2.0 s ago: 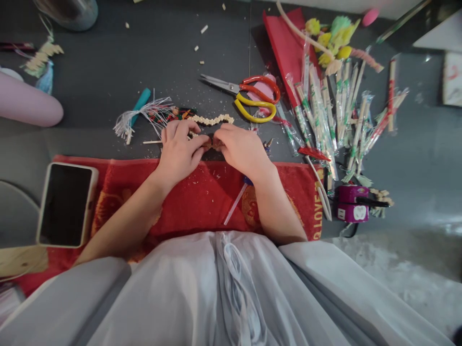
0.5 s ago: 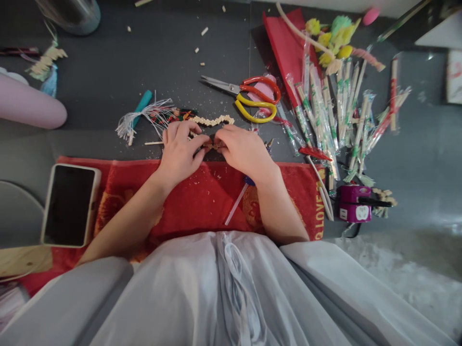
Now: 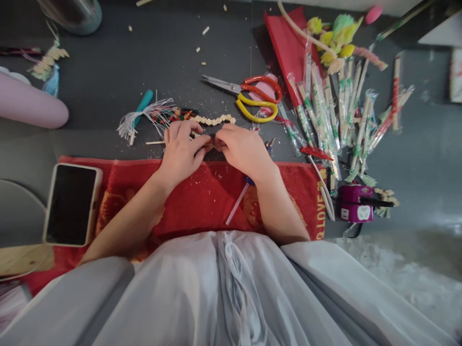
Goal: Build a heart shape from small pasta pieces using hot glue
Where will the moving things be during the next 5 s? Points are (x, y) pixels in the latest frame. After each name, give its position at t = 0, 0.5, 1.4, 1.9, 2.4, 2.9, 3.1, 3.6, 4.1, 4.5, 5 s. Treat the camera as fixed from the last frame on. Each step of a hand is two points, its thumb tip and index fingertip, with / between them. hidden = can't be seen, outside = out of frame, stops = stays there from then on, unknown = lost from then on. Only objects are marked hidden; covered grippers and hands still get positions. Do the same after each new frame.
heart-shaped frame of small beige pieces: (215, 125) (215, 126) (210, 134) (211, 134) (209, 134) (213, 145) (214, 156) (219, 166) (223, 184) stops
left hand: (205, 147)/(210, 144) (205, 146)/(211, 144) (208, 132)/(204, 130) (208, 121)/(201, 121) (199, 111)/(199, 114) (209, 135)/(211, 130) (216, 158)/(214, 140) (214, 183)/(206, 157) (209, 198)/(205, 177) (210, 198)/(204, 177) (213, 201)/(205, 174)
right hand: (224, 142)/(217, 147) (224, 142)/(217, 147) (220, 131)/(211, 136) (218, 124)/(215, 133) (210, 128)/(213, 121) (223, 138)/(225, 144) (227, 147)/(229, 159) (229, 165)/(219, 161) (238, 184)/(223, 185) (234, 183)/(216, 180) (236, 182)/(226, 191)

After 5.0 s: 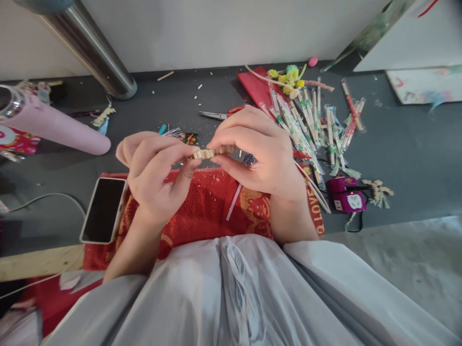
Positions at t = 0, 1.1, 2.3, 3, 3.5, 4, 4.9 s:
heart-shaped frame of small beige pieces: (205, 153) (212, 146) (208, 141) (182, 132) (185, 117) (185, 113) (190, 114)
left hand: (200, 159)/(197, 151) (193, 152)/(182, 138) (200, 157)/(172, 133) (198, 160)/(140, 125) (203, 159)/(134, 123) (202, 148)/(148, 116) (207, 153)/(154, 122)
right hand: (211, 150)/(208, 157) (228, 159)/(214, 170) (222, 163)/(208, 164) (230, 143)/(214, 137) (208, 146)/(215, 125) (201, 151)/(214, 121) (199, 151)/(215, 122)

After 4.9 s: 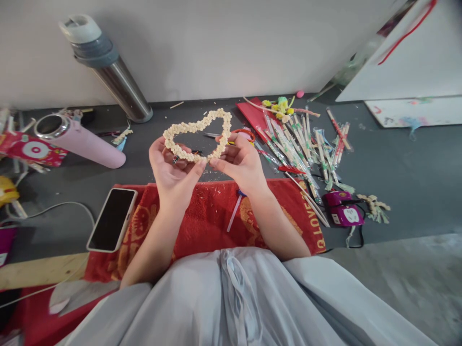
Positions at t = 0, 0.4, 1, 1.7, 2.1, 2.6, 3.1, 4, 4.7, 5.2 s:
heart-shaped frame of small beige pieces: (199, 136) (197, 135) (198, 135) (198, 136) (198, 137) (200, 139) (207, 153) (211, 159) (212, 166) (213, 170)
left hand: (211, 164)/(170, 141) (208, 165)/(167, 142) (210, 164)/(172, 143) (209, 164)/(179, 145) (209, 164)/(179, 146) (209, 165)/(182, 146) (210, 170)/(194, 153) (212, 174)/(191, 156) (200, 180)/(194, 159) (202, 181)/(196, 163)
right hand: (204, 163)/(218, 141) (204, 163)/(219, 142) (205, 164)/(216, 141) (213, 156)/(219, 148) (212, 156)/(218, 149) (214, 155)/(220, 150) (223, 154)/(224, 144) (221, 161)/(227, 153) (225, 177)/(227, 157) (227, 179)/(227, 161)

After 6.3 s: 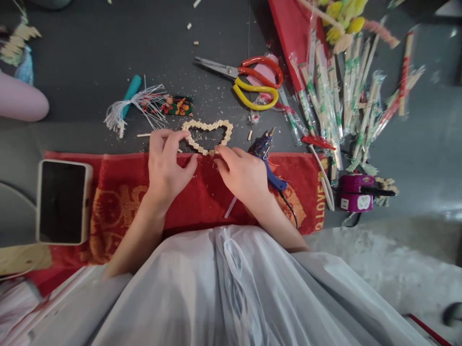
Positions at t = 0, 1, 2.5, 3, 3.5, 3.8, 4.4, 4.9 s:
right hand: (221, 160)/(214, 153) (223, 160)/(219, 162) (222, 163)/(218, 164) (221, 163)/(217, 164) (214, 171)/(210, 167) (187, 215)/(181, 207) (200, 209)/(199, 218) (216, 195)/(208, 199)

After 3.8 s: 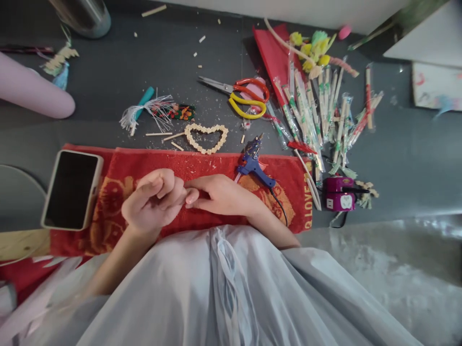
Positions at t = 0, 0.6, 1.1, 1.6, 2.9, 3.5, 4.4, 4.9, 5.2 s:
blue hot glue gun: (252, 164) (252, 164) (252, 164) (252, 164) (248, 161) (246, 159) (248, 157) (259, 155) (258, 156)
left hand: (167, 176)/(155, 199) (198, 200)/(201, 206) (187, 194)/(189, 197) (166, 180)/(171, 168) (188, 177)/(190, 168) (191, 180)/(192, 169) (190, 183)/(191, 171) (183, 180)/(184, 170) (169, 153)/(169, 151)
right hand: (186, 202)/(180, 196) (198, 195)/(196, 204) (212, 187)/(205, 191) (208, 187)/(210, 189) (255, 177)/(261, 168) (252, 173)/(257, 161) (257, 172)/(258, 160) (264, 167)/(267, 156) (265, 169)/(269, 157)

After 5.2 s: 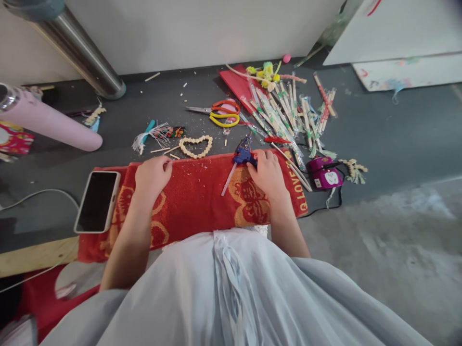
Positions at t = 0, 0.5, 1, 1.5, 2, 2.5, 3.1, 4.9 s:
blue hot glue gun: (244, 156) (242, 155) (242, 155) (240, 156) (239, 156) (238, 156) (242, 155) (234, 154)
thin wooden stick: (160, 150) (162, 149) (164, 148) (166, 146) (160, 151) (164, 150) (170, 149) (189, 160)
left hand: (170, 162)/(170, 163) (171, 150)/(172, 152) (170, 150)/(171, 152) (164, 152)/(165, 152) (154, 162)/(156, 163) (156, 151)/(158, 154) (168, 156)/(164, 159) (190, 160)/(189, 169)
right hand: (250, 164)/(252, 154) (249, 162)/(248, 156) (249, 164)/(247, 157) (245, 163)/(241, 159) (243, 167)/(240, 163) (242, 167)/(239, 164) (254, 165)/(252, 160) unknown

